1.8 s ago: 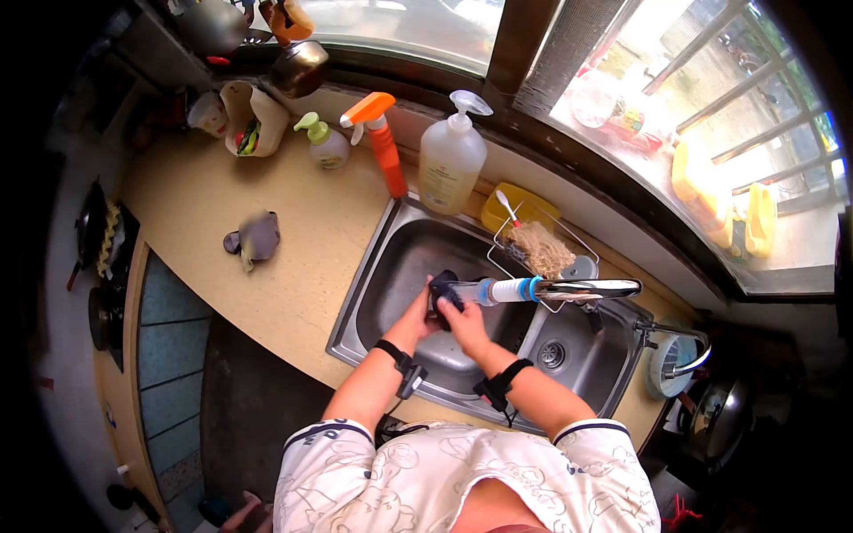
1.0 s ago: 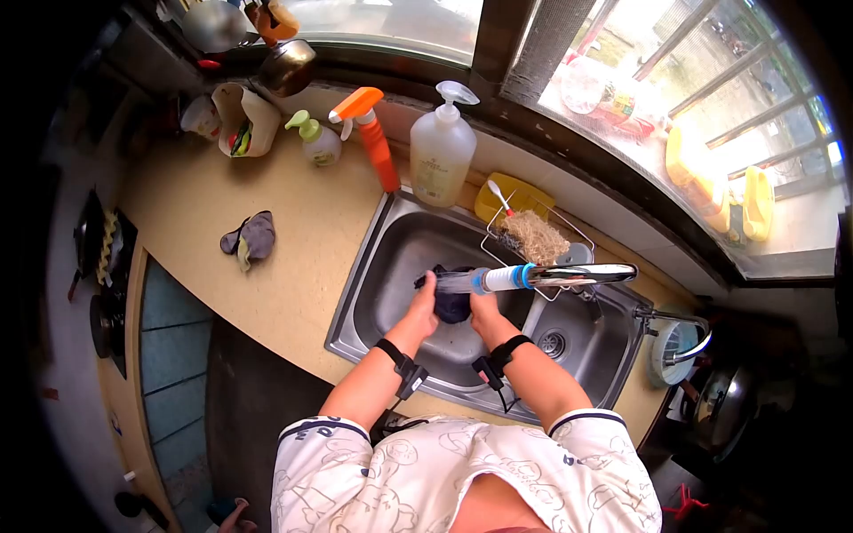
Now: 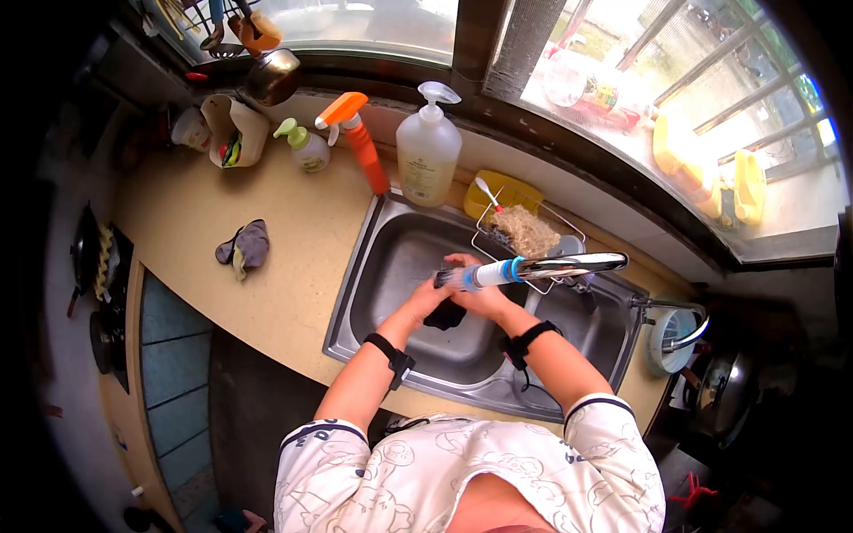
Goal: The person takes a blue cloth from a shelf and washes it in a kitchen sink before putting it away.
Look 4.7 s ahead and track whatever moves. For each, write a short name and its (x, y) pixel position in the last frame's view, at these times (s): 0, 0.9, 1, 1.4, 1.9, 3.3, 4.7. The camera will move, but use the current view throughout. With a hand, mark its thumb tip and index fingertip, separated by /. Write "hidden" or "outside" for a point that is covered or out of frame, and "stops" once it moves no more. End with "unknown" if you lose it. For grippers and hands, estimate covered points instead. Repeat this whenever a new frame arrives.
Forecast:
blue cloth: (445, 308) (435, 301) (436, 302) (430, 296) (431, 283) (425, 289) (431, 297)
left hand: (450, 269)/(455, 272) (441, 284)/(443, 279) (432, 286)/(432, 282) (432, 275)/(433, 287) (406, 259)/(420, 262) (405, 271)/(399, 268) (395, 264)/(413, 274)
right hand: (451, 283)/(449, 263) (428, 322)/(433, 313) (430, 323)/(441, 310) (426, 315)/(445, 293) (450, 288)/(447, 273) (466, 265)/(456, 265) (442, 288)/(441, 271)

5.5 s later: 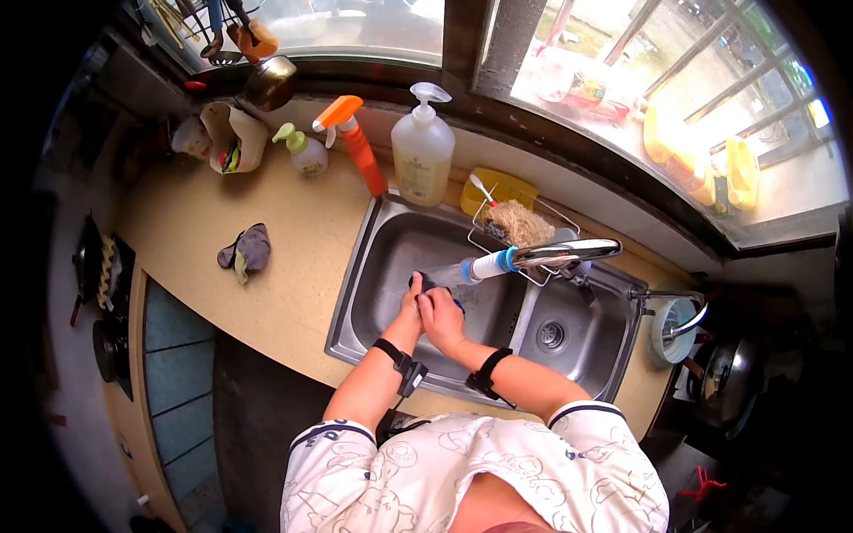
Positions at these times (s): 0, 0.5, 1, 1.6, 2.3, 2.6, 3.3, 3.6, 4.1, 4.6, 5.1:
blue cloth: (429, 290) (436, 293) (422, 287) (418, 284) (424, 292) (421, 302) (437, 309) (428, 310) (417, 300) (430, 300) (429, 267)
left hand: (415, 271)/(435, 281) (412, 281)/(416, 278) (418, 280)/(421, 270) (410, 272)/(428, 282) (382, 268)/(396, 279) (396, 264)/(430, 274) (440, 279)/(443, 278) (439, 281)/(434, 273) (420, 292)/(414, 289) (412, 279)/(419, 284) (415, 247)/(423, 242)
right hand: (423, 296)/(427, 290) (477, 261)/(470, 259) (432, 288)/(429, 285) (408, 306)/(413, 299) (452, 266)/(450, 264) (423, 280)/(418, 283) (453, 263)/(433, 272) (434, 296)/(410, 306) (410, 323)/(422, 315) (430, 299)/(430, 295) (440, 282)/(437, 270)

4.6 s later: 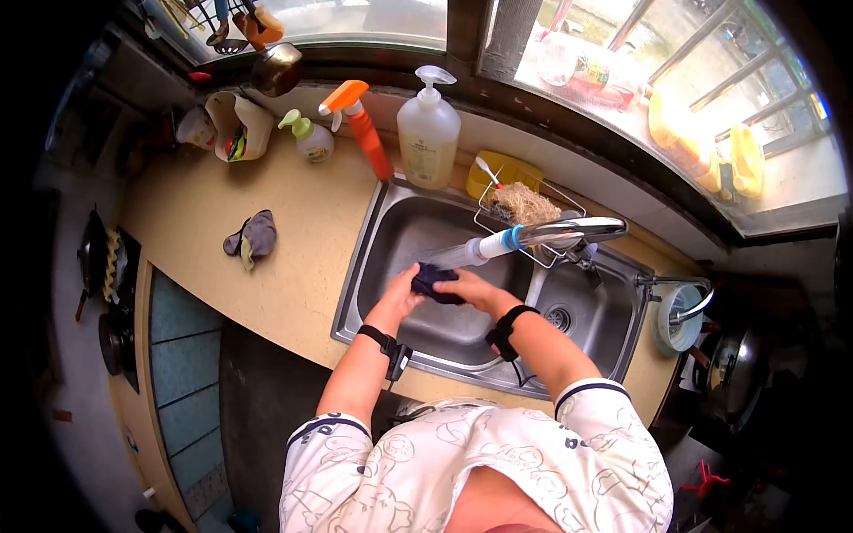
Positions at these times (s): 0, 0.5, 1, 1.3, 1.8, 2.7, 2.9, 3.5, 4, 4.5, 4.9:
blue cloth: (436, 284) (436, 249) (435, 248) (438, 256) (439, 255) (439, 280) (444, 287) (435, 275) (436, 285) (433, 289) (441, 299)
left hand: (418, 263)/(425, 267) (422, 229)/(429, 224) (382, 211)/(388, 209) (433, 250)/(438, 255) (403, 238)/(408, 252) (433, 239)/(442, 247) (455, 259)/(459, 261) (435, 236)/(439, 249) (436, 257)/(424, 249) (425, 265)/(426, 261) (455, 280)/(449, 274)
right hand: (436, 281)/(437, 278) (446, 265)/(443, 253) (450, 254)/(451, 251) (445, 247)/(438, 254) (461, 243)/(455, 242) (464, 297)/(465, 290) (450, 266)/(454, 252) (434, 283)/(425, 283) (434, 305)/(444, 284) (463, 267)/(454, 264) (441, 297)/(427, 301)

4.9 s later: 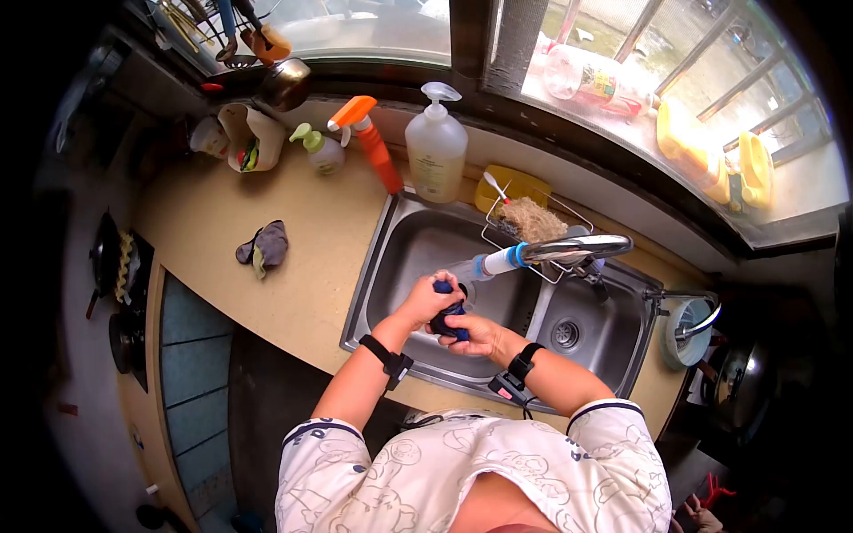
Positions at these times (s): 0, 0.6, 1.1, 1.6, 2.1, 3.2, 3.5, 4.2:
blue cloth: (448, 313) (429, 303) (431, 320) (439, 317) (420, 304) (440, 336) (445, 318) (481, 396)
left hand: (462, 294)/(456, 288) (420, 275)/(416, 282) (430, 298)/(432, 293) (457, 302)/(444, 305) (434, 289)/(433, 301) (394, 291)/(411, 305) (392, 296)/(425, 296) (473, 390)/(477, 372)
right hand: (447, 311)/(434, 314) (434, 316)/(443, 300) (459, 295)/(439, 294) (426, 337)/(426, 327) (435, 327)/(443, 318) (589, 304)/(612, 293) (566, 306)/(593, 292) (489, 411)/(498, 383)

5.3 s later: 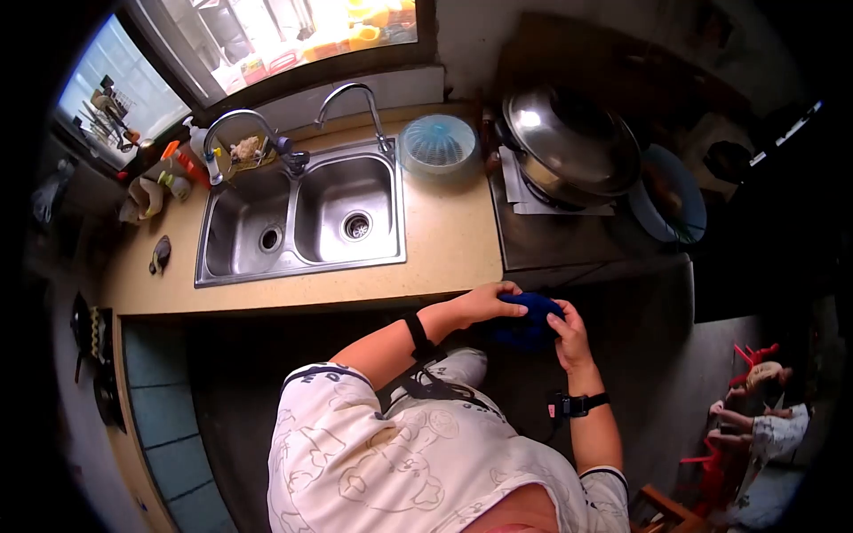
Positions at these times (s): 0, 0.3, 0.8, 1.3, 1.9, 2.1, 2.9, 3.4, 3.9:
blue cloth: (528, 320) (622, 288) (712, 300) (741, 269) (718, 225) (710, 213) (734, 255) (757, 307) (776, 322)
left hand: (526, 309)/(523, 301) (623, 298)/(618, 277) (709, 302)/(702, 290) (735, 259)/(730, 255) (721, 260)/(710, 256) (725, 287)/(714, 290) (744, 288)/(736, 286) (753, 307)/(747, 303) (766, 303)/(762, 299)
right hand: (550, 311)/(549, 299) (639, 277)/(631, 269) (723, 296)/(715, 289) (750, 262)/(745, 257) unknown

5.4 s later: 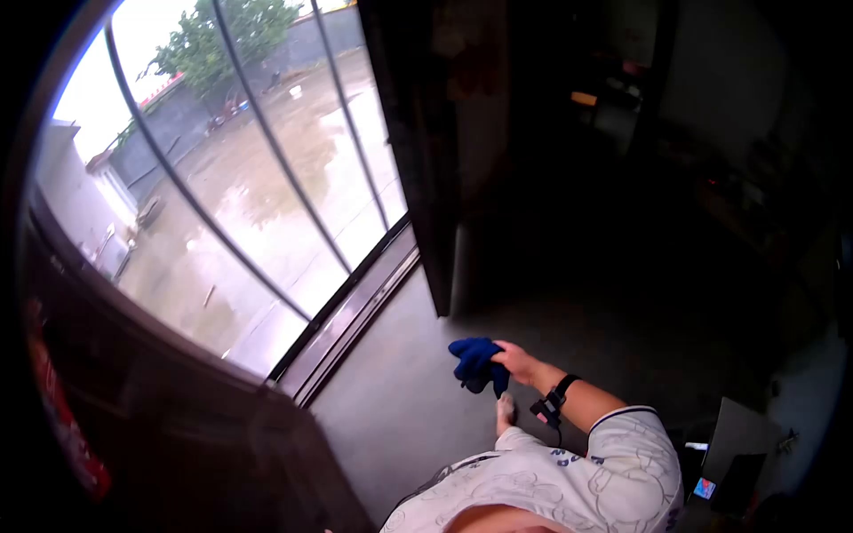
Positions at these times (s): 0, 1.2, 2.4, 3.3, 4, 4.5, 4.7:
blue cloth: (480, 364) (609, 162) (616, 91) (640, 83) (685, 104) (701, 114) (709, 119)
left hand: (328, 513)/(338, 522) (520, 150)/(519, 150) (573, 82)/(575, 84) (642, 89)/(645, 88) (677, 100)/(680, 100) (698, 111)/(701, 113) (704, 116)/(707, 118)
right hand: (493, 342)/(481, 341) (615, 161)/(613, 160) (620, 90)/(618, 90) (641, 81)/(643, 80) (689, 105)/(687, 105) (703, 114)/(703, 115) (711, 119)/(712, 121)

